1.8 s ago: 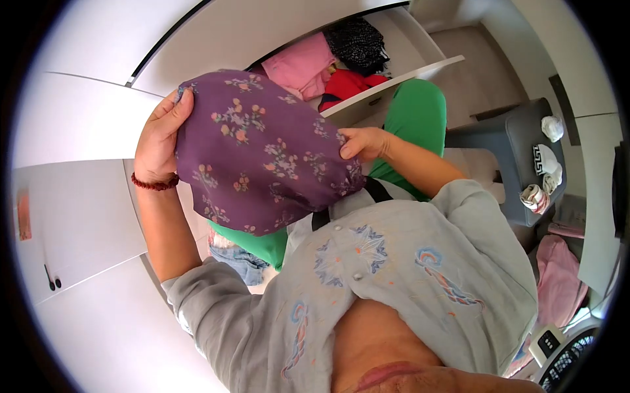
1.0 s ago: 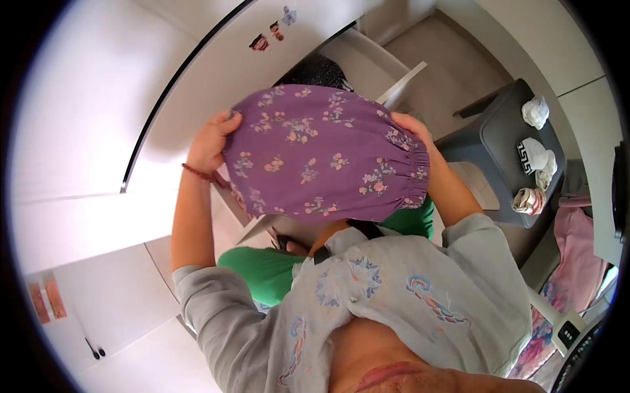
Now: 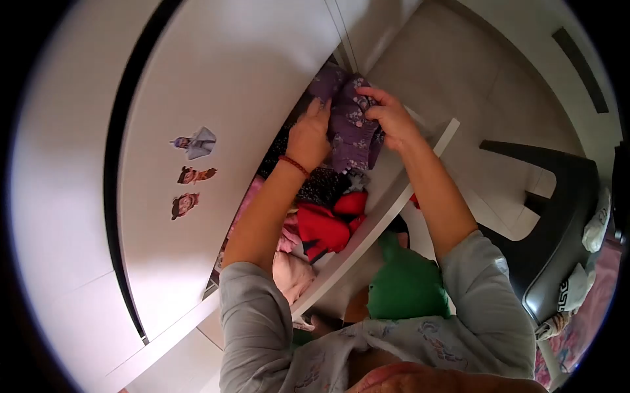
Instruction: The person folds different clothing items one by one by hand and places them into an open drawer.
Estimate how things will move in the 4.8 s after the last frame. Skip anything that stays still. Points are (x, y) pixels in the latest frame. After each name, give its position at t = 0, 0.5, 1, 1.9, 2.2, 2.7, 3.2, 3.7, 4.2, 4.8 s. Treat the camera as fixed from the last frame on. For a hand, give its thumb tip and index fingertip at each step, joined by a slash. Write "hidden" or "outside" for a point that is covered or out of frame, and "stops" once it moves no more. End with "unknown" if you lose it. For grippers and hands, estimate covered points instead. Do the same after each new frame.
purple floral pants: (349, 123) (328, 137) (263, 259) outside (324, 373) (292, 367) (329, 391) outside outside (329, 366)
left hand: (322, 131)/(330, 104) (279, 147)/(286, 108) (200, 291)/(177, 231) outside (266, 335)/(301, 322) (227, 363)/(244, 344) (290, 391)/(282, 376) outside outside (311, 373)/(309, 362)
right hand: (366, 113)/(356, 91) (379, 137)/(361, 108) (385, 225)/(342, 202) outside outside (278, 360)/(273, 356) (348, 388)/(341, 367) outside/(357, 387) outside/(368, 383) (358, 380)/(354, 357)

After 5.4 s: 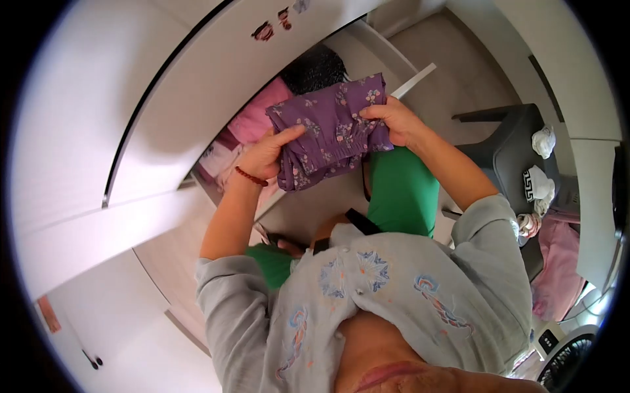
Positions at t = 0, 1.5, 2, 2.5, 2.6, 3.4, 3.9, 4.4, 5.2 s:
purple floral pants: (332, 130) (346, 54) (353, 48) (350, 51) (348, 50) (346, 44) hidden hidden hidden
light blue denim shorts: (243, 309) (243, 309) (243, 309) (243, 309) (243, 309) (243, 309) (243, 309) (247, 317) (244, 337)
left hand: (301, 122)/(309, 114) (317, 49)/(320, 38) (342, 62)/(339, 48) (342, 65)/(341, 53) (338, 62)/(335, 52) (292, 147)/(287, 136) (226, 276)/(218, 269) (256, 292)/(251, 298) (252, 334)/(247, 333)
right hand: (362, 109)/(355, 100) (359, 64)/(359, 63) (354, 54)/(359, 41) (343, 73)/(346, 64) (341, 72)/(344, 62) (348, 78)/(350, 76) (195, 258)/(195, 257) (217, 306)/(219, 307) (258, 326)/(235, 319)

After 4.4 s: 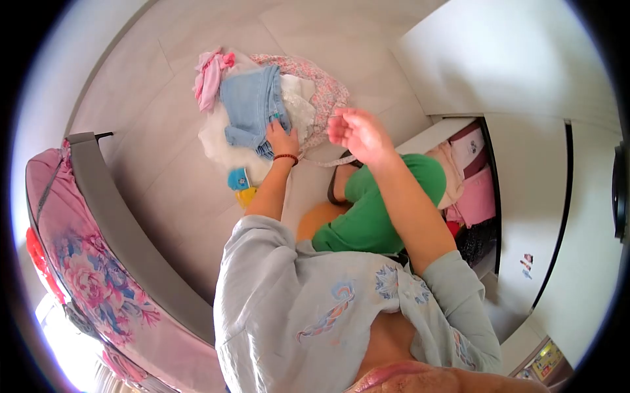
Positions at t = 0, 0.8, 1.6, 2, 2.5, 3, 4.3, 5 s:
light blue denim shorts: (253, 106) (253, 129) (370, 160) (420, 177) (445, 262) (475, 221) (564, 293) (550, 372)
left hand: (296, 128)/(283, 116) (252, 143)/(249, 128) (325, 181)/(317, 170) (317, 192)/(317, 177) (460, 294)/(528, 278) (534, 238)/(557, 215) unknown
right hand: (345, 109)/(337, 107) (293, 177)/(293, 119) (424, 166)/(393, 146) (511, 217)/(500, 195) (490, 270)/(487, 237) (557, 254)/(556, 240) unknown

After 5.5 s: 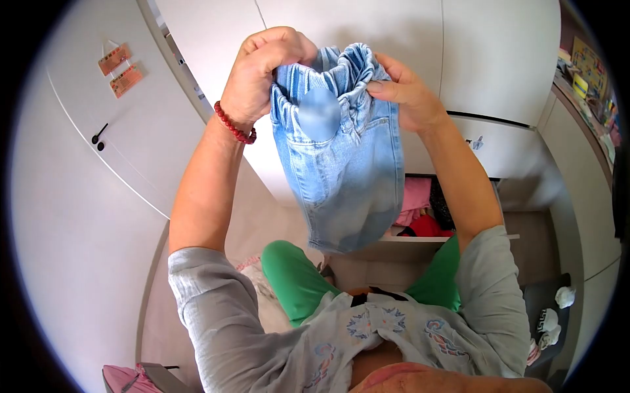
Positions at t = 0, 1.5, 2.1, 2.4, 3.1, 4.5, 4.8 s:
light blue denim shorts: (340, 152) (360, 172) (367, 161) (369, 160) (381, 146) (368, 247) (369, 227)
left hand: (293, 52)/(294, 64) (298, 121)/(306, 111) (326, 188)/(334, 181) (315, 160)/(321, 153) (308, 138)/(314, 136) (376, 239)/(386, 222) (372, 204)/(375, 191)
right hand: (371, 83)/(351, 61) (387, 127)/(370, 101) (390, 55)/(378, 44) (436, 22)/(421, 15) outside (415, 219)/(390, 223) (408, 263)/(393, 238)

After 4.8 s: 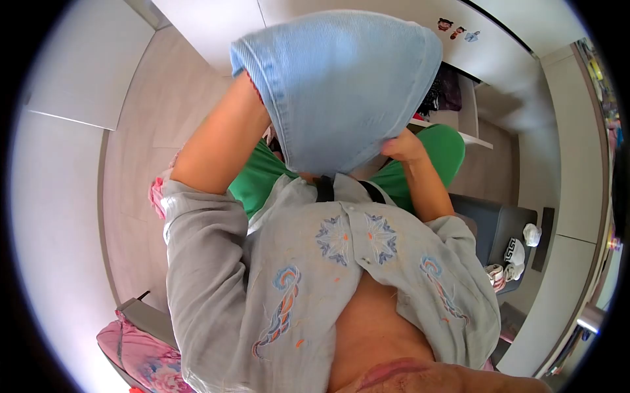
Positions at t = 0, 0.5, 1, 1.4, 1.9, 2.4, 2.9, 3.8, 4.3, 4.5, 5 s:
light blue denim shorts: (337, 88) (341, 91) (356, 104) (374, 100) (374, 73) (410, 95) (439, 87) (439, 78) (427, 83) (425, 81) (436, 79)
left hand: (348, 55)/(350, 43) (303, 58)/(316, 56) (295, 64)/(321, 74) (332, 63)/(336, 60) (343, 46)/(354, 48) (397, 55)/(400, 54) (414, 63)/(419, 67) unknown
right hand: (387, 144)/(366, 109) (370, 121)/(360, 101) (383, 102)/(371, 83) (403, 96)/(387, 81) (388, 119)/(377, 102) (430, 116)/(420, 115) (464, 92)/(458, 91) (449, 82)/(443, 76) (436, 88)/(433, 89) (432, 87)/(429, 83) (447, 77)/(442, 72)

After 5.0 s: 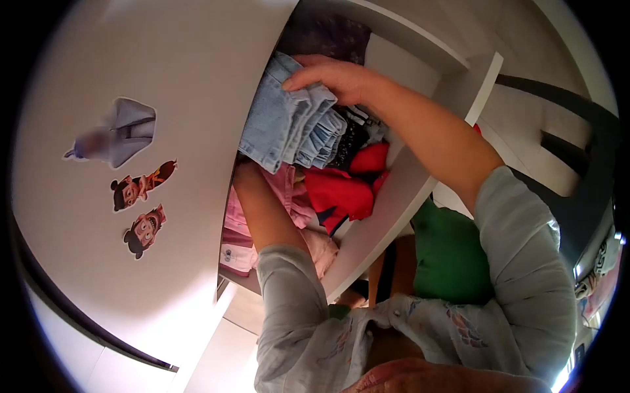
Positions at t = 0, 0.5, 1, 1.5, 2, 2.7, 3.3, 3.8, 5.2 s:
light blue denim shorts: (290, 116) (284, 121) (286, 119) (279, 122) (282, 118) (281, 107) (265, 178) (239, 273) (301, 127)
right hand: (286, 84)/(273, 78) (283, 96)/(291, 87) (295, 78)/(303, 99) (347, 176)/(336, 157) (340, 175)/(332, 155) (339, 143)/(310, 146) (319, 128)/(305, 104) (321, 172)/(307, 162) (302, 99)/(324, 90)

